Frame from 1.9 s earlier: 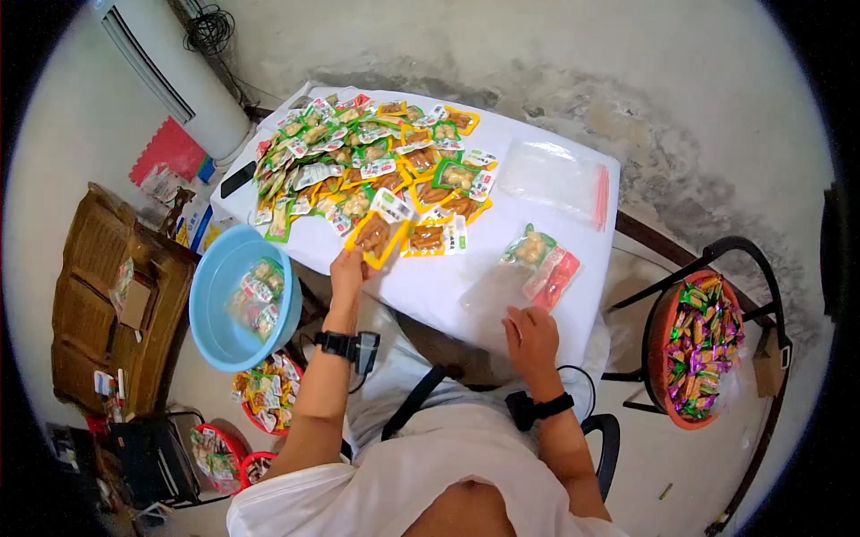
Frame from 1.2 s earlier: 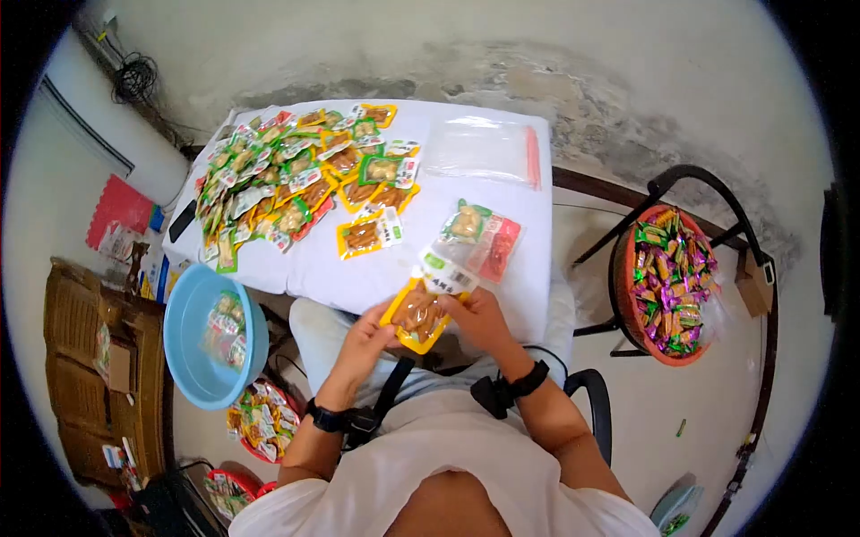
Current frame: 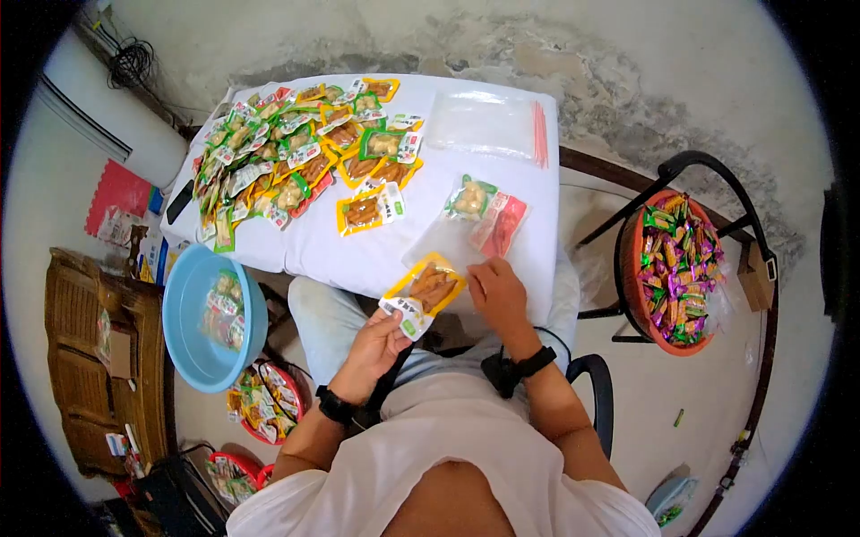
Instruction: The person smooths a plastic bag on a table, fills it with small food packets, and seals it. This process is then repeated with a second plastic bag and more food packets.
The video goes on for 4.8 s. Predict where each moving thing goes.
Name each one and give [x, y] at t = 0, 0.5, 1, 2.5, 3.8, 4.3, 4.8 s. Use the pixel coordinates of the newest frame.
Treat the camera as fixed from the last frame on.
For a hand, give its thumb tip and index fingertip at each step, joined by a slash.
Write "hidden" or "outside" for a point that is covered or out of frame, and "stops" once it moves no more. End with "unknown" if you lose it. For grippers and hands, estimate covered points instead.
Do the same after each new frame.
yellow snack packet: [422, 295] [475, 249] [497, 224] stops
left hand: [398, 307]/[408, 295] [454, 262]/[462, 251] [483, 243]/[487, 237] [290, 219]/[275, 197] [281, 222]/[266, 209] [241, 238]/[219, 234] [225, 254]/[230, 252]
right hand: [471, 275]/[471, 268] [472, 278]/[471, 267] [472, 276]/[471, 265] [461, 279]/[460, 267] [458, 276]/[455, 266] stops

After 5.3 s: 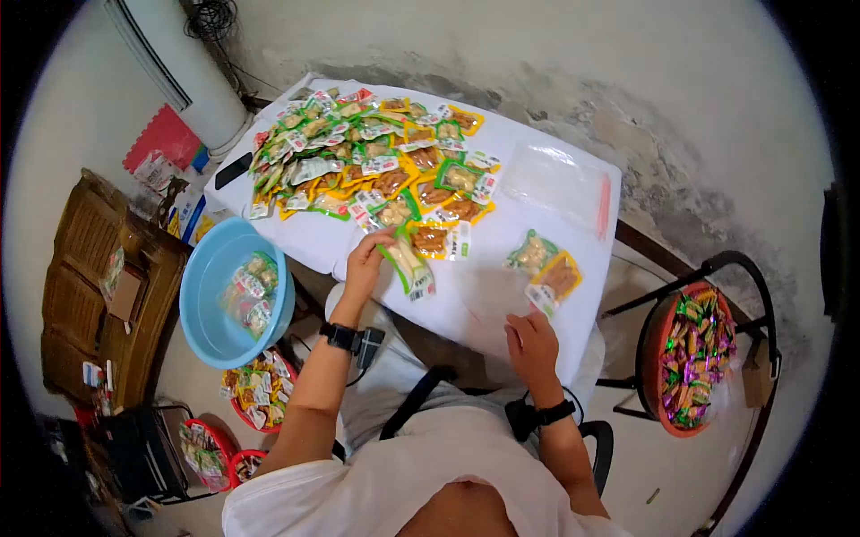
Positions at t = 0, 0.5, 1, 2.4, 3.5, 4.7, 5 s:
light green snack packet: [407, 263] [438, 238] [431, 228] [517, 298] [544, 267] stops
left hand: [380, 239]/[388, 229] [445, 284]/[426, 253] [416, 242]/[417, 229] [499, 322]/[506, 307] [525, 295]/[528, 270] [542, 297]/[529, 263] [541, 295]/[531, 268]

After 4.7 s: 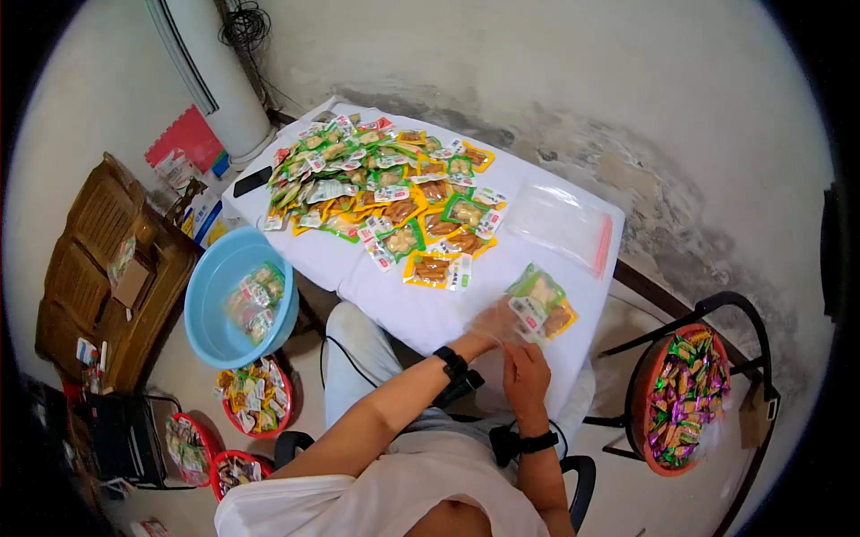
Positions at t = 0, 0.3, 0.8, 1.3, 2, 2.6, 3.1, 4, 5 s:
left hand: [533, 330]/[524, 297] [532, 329]/[525, 302] [542, 326]/[530, 306] [538, 337]/[532, 319] [526, 334]/[522, 313] [528, 310]/[527, 320] [462, 336]/[471, 332] [313, 195]/[316, 193] [399, 324]/[400, 326]

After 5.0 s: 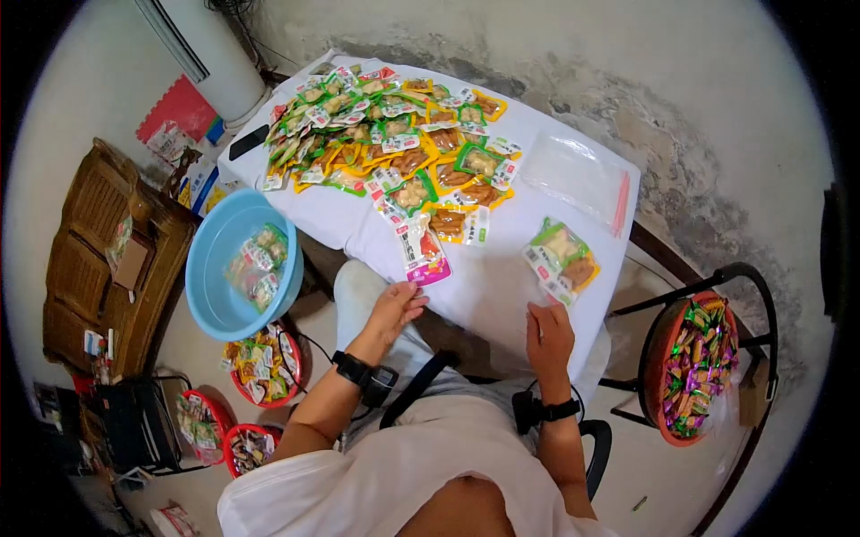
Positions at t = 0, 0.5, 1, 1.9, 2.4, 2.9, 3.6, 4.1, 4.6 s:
clear zip bag: [544, 275] [547, 276] [560, 278] [566, 277] [569, 276] [570, 275] [555, 286] [577, 275] [545, 306]
pink and white snack packet: [422, 250] [426, 253] [485, 329] [558, 286] [577, 281] [579, 270] [575, 271] hidden hidden
green snack packet with round pieces: hidden hidden hidden hidden hidden hidden hidden [540, 290] [512, 318]
red snack packet: hidden hidden hidden hidden hidden hidden hidden [581, 308] [552, 334]
left hand: [412, 282]/[413, 284] [411, 266]/[415, 263] [454, 329]/[463, 326] [534, 296]/[541, 279] [548, 306]/[558, 272] [554, 294]/[562, 268] [501, 296]/[522, 287] [548, 211]/[552, 205] [516, 239]/[518, 245]
right hand: [532, 313]/[533, 306] [529, 314]/[533, 306] [532, 313]/[535, 304] [533, 318]/[537, 308] [542, 318]/[543, 309] [545, 319]/[550, 308] [557, 339]/[557, 321] [642, 261]/[637, 255] [610, 285]/[602, 284]

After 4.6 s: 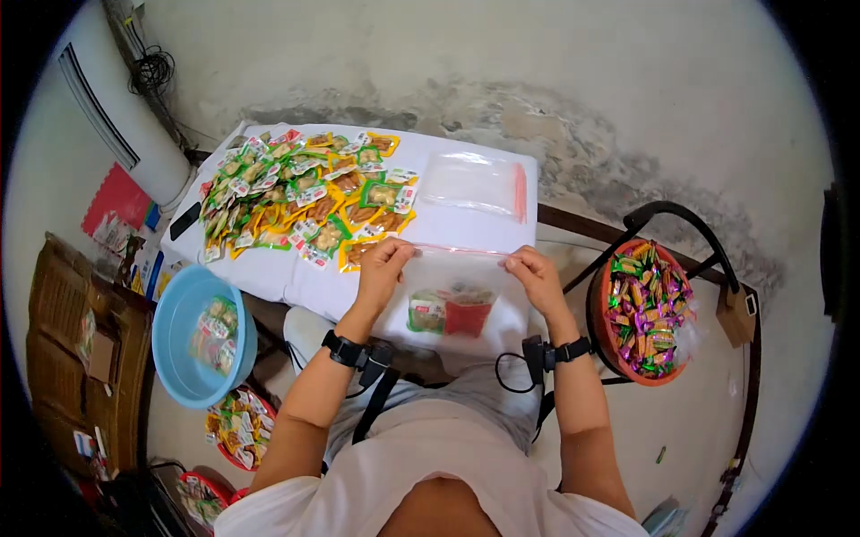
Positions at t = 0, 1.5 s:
left hand: [410, 246]/[414, 251] [422, 267]/[420, 256]
right hand: [507, 260]/[501, 262] [477, 264]/[481, 262]

